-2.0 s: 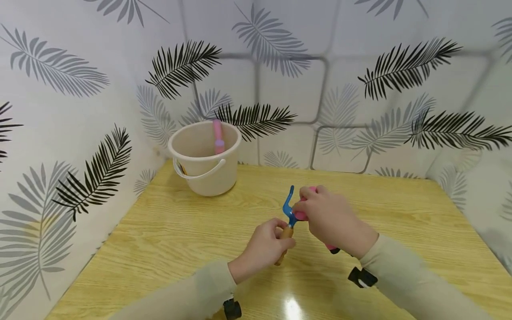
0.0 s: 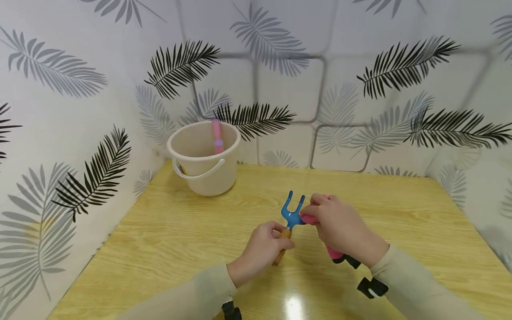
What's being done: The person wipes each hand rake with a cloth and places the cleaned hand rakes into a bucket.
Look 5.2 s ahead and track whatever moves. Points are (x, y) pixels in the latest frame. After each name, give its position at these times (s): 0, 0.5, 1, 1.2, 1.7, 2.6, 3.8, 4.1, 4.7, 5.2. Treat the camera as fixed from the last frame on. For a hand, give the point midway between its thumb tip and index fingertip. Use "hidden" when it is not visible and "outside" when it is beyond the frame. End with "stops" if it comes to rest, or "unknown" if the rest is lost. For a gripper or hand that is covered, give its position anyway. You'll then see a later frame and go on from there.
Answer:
blue hand rake with wooden handle: (290, 227) (288, 226) (285, 220) (285, 220) (281, 219) (282, 220) (290, 228) (293, 237) (290, 225) (283, 220)
pink and black cloth: (324, 228) (330, 219) (325, 224) (319, 223) (313, 218) (308, 235) (309, 226) (305, 217) (305, 220) (304, 228)
left hand: (291, 232) (289, 229) (287, 222) (289, 223) (288, 225) (289, 225) (293, 239) (294, 243) (291, 236) (286, 229)
right hand: (305, 214) (308, 200) (304, 202) (298, 202) (293, 204) (293, 212) (294, 214) (286, 215) (289, 212) (289, 207)

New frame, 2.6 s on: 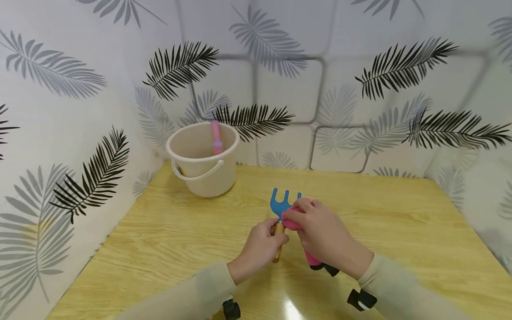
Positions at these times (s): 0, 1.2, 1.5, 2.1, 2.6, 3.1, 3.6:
blue hand rake with wooden handle: (281, 221) (289, 229) (291, 238) (289, 226) (281, 221) (256, 200) (207, 124)
pink and black cloth: (306, 236) (307, 227) (303, 218) (303, 221) (302, 229) (323, 216) (332, 217)
left hand: (288, 226) (292, 240) (292, 244) (289, 237) (284, 230) (256, 208) (210, 136)
right hand: (292, 213) (292, 215) (285, 216) (288, 213) (287, 208) (305, 192) (314, 192)

